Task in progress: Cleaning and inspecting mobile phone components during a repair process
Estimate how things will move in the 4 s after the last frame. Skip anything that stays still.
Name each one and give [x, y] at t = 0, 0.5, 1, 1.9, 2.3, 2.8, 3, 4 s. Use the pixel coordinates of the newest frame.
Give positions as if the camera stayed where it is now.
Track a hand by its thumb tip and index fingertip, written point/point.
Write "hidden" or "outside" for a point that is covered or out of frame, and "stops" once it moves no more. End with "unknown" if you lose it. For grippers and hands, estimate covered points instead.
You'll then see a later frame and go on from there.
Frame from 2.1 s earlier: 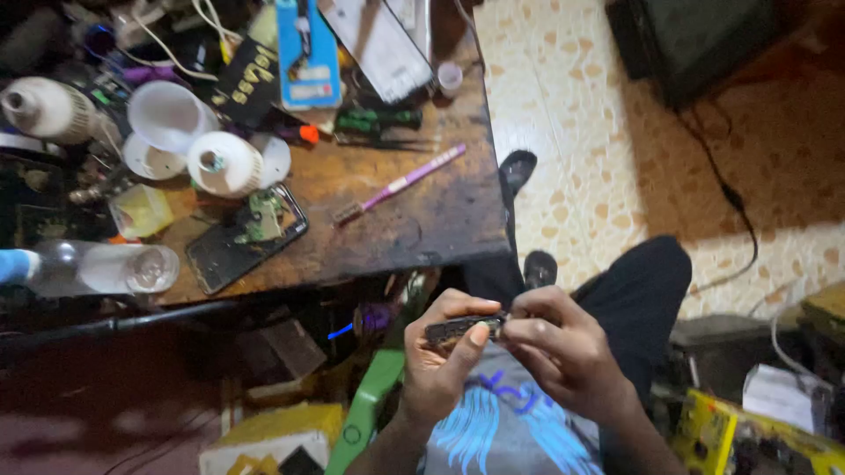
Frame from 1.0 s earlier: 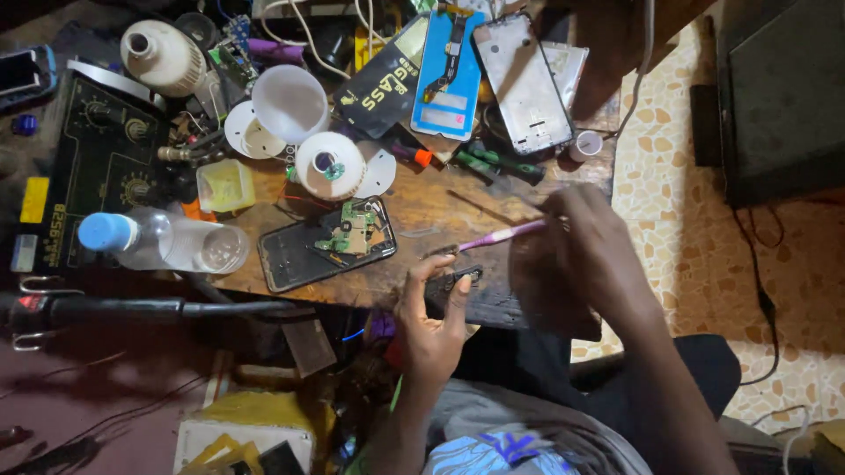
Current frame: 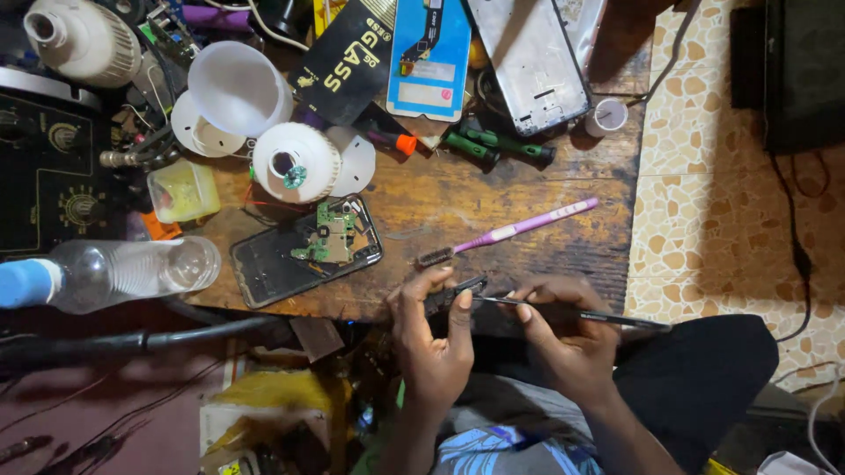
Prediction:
black tweezers: [574, 313] [570, 311] [566, 311] [563, 301] [567, 293] stops
left hand: [462, 295]/[448, 275] [462, 289]/[452, 274] [462, 290]/[459, 277] [450, 292]/[466, 272] [468, 302]/[467, 276] stops
right hand: [525, 309]/[539, 306] [519, 305]/[534, 300] [510, 304]/[521, 302] [512, 308]/[525, 300] [512, 303]/[527, 295] [518, 300]/[537, 297] stops

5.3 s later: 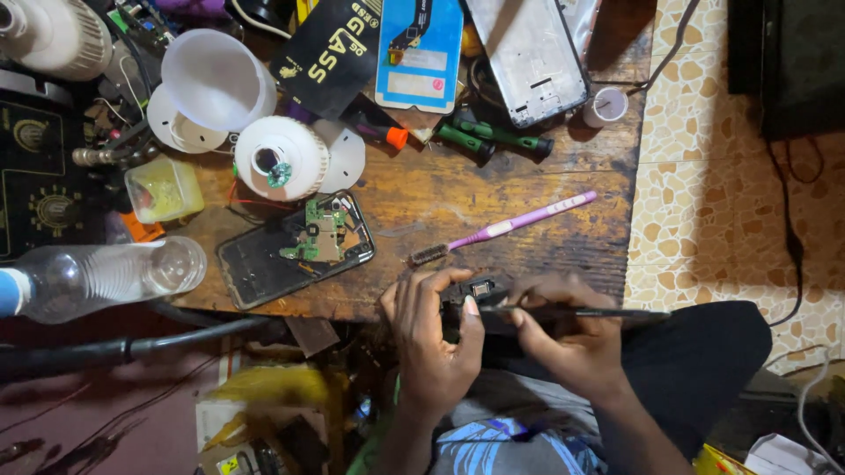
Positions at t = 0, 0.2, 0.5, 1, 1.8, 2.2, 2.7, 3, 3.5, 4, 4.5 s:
black phone speaker module: [470, 290] [457, 288] [461, 301] [463, 298] [440, 306] [445, 309] [446, 307] [446, 307] [452, 298] [438, 309] [479, 385]
black tweezers: [576, 311] [574, 312] [554, 328] [545, 325] [552, 364] [526, 365] [533, 360] [531, 346] [556, 337] [573, 339] [531, 341]
left hand: [468, 305]/[466, 281] [458, 297]/[462, 278] [459, 299]/[468, 287] [458, 299]/[464, 281] [450, 308]/[452, 268] [454, 310]/[459, 269] [455, 308]/[460, 266] [455, 309]/[462, 267] [447, 302]/[461, 268] [433, 314]/[451, 291] [482, 399]/[470, 362]
right hand: [516, 317]/[526, 307] [516, 314]/[522, 309] [506, 324]/[515, 322] [499, 324]/[499, 314] [501, 343]/[515, 345] [487, 335]/[496, 340] [491, 331]/[499, 335] [486, 328]/[495, 328] [506, 323]/[512, 312] [521, 323]/[532, 315] [499, 383]/[502, 370]

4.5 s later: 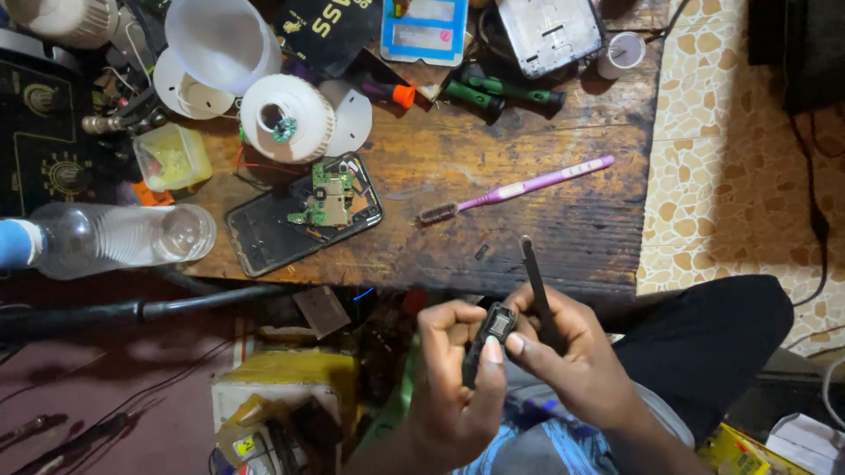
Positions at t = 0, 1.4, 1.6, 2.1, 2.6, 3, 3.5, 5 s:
black phone speaker module: [487, 340] [465, 284] [467, 285] stops
black tweezers: [540, 297] [547, 327] [540, 332] [534, 329] [527, 327] [532, 330] [539, 328] [531, 337]
left hand: [490, 352]/[477, 317] [472, 290]/[463, 264] [472, 293]/[461, 264] [476, 299]/[462, 266] [474, 298]/[464, 266] stops
right hand: [508, 339]/[510, 328] [511, 315]/[515, 308] [509, 319]/[515, 311] [500, 319]/[507, 309] [495, 315]/[502, 309] [499, 319]/[506, 312] [516, 319]/[521, 306] [499, 327]/[505, 323]

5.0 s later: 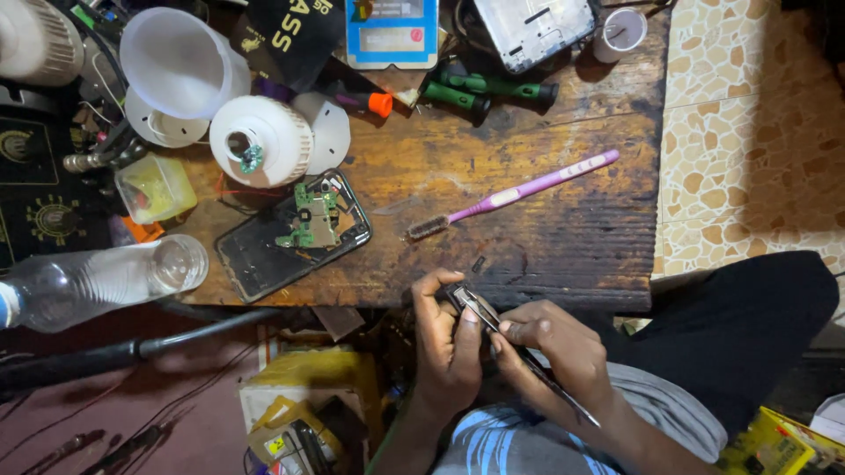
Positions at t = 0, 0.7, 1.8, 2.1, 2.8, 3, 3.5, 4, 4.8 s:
black phone speaker module: [465, 305] [463, 311] [472, 376] [468, 374] [468, 386] [465, 393] [476, 396] [481, 391] [493, 393]
black tweezers: [529, 359] [525, 294] [575, 370] [581, 375] [587, 438] [595, 415] [599, 401] [596, 392] [588, 392]
tiny black gasket piece: [478, 264] hidden [489, 364] [489, 365] [503, 376] [507, 379] [517, 387] [519, 387] hidden
left hand: [468, 312]/[461, 283] [466, 308]/[456, 281] [477, 396]/[469, 357] [475, 393]/[471, 360] [487, 380]/[465, 367] [489, 390]/[459, 380] [501, 396]/[472, 388] [492, 395]/[479, 386] [474, 406]/[491, 363]
right hand: [494, 348]/[500, 344] [527, 303]/[484, 252] [500, 366]/[495, 363] [500, 364]/[502, 365] [520, 403]/[514, 386] [533, 390]/[535, 369] [526, 389]/[524, 379] [527, 388]/[526, 380] [520, 390]/[518, 383]

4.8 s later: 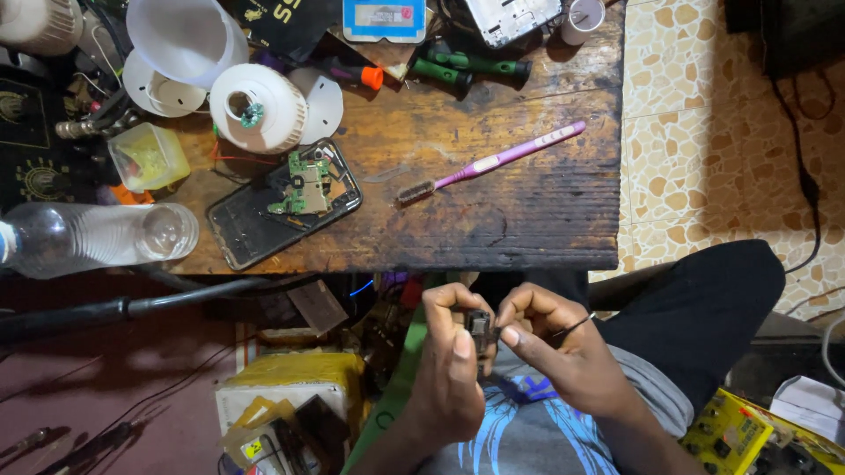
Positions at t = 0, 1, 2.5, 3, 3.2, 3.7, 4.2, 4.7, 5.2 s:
black phone speaker module: [479, 335] [485, 338] [498, 329] [502, 331] [504, 332] [509, 339] [514, 352] [497, 341] [505, 342]
black tweezers: [565, 331] [564, 327] [578, 335] [582, 341] [585, 344] [579, 368] [585, 377] [594, 397] [598, 393]
left hand: [463, 335]/[477, 311] [458, 381]/[488, 310] [501, 336]/[498, 310] [508, 344]/[501, 319] [508, 339]/[503, 322] [513, 349]/[508, 327] [507, 342]/[507, 323] [481, 332]/[509, 324] [497, 331]/[521, 326]
right hand: [504, 332]/[502, 331] [507, 328]/[507, 330] [518, 328]/[517, 328] [519, 327]/[523, 333] [521, 332]/[522, 333] [525, 340]/[530, 335] [524, 350]/[533, 347] [528, 373]/[535, 364] [533, 373]/[539, 365]

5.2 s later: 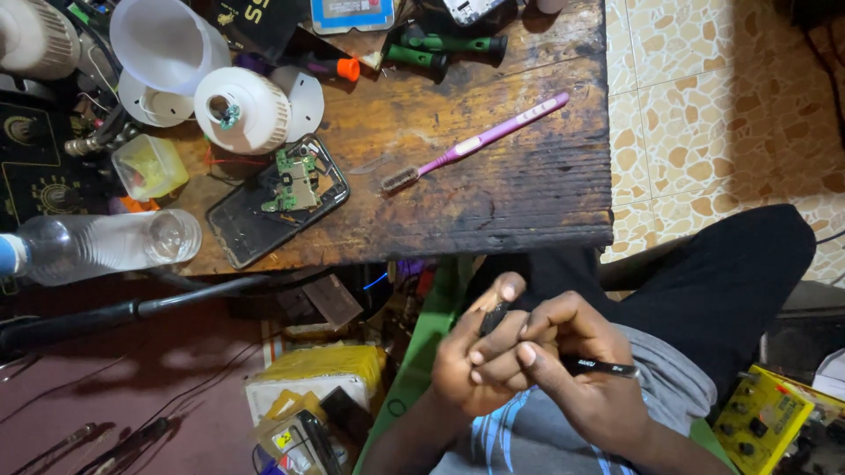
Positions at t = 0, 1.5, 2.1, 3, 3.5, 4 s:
black phone speaker module: [492, 318] [525, 335] [525, 335] [536, 332] [544, 369] [540, 366]
black tweezers: [591, 365] [611, 340] [615, 340] [602, 363] [614, 390] [615, 407]
left hand: [483, 307]/[509, 301] [537, 347]/[523, 303] [540, 339]/[527, 298] [528, 336]/[531, 313] [528, 374]/[532, 348] [540, 383]/[534, 353]
right hand: [524, 348]/[531, 340] [545, 320]/[554, 328] [553, 322]/[556, 334] [549, 335]/[556, 349] [565, 373]/[570, 377] [565, 378]/[568, 380]

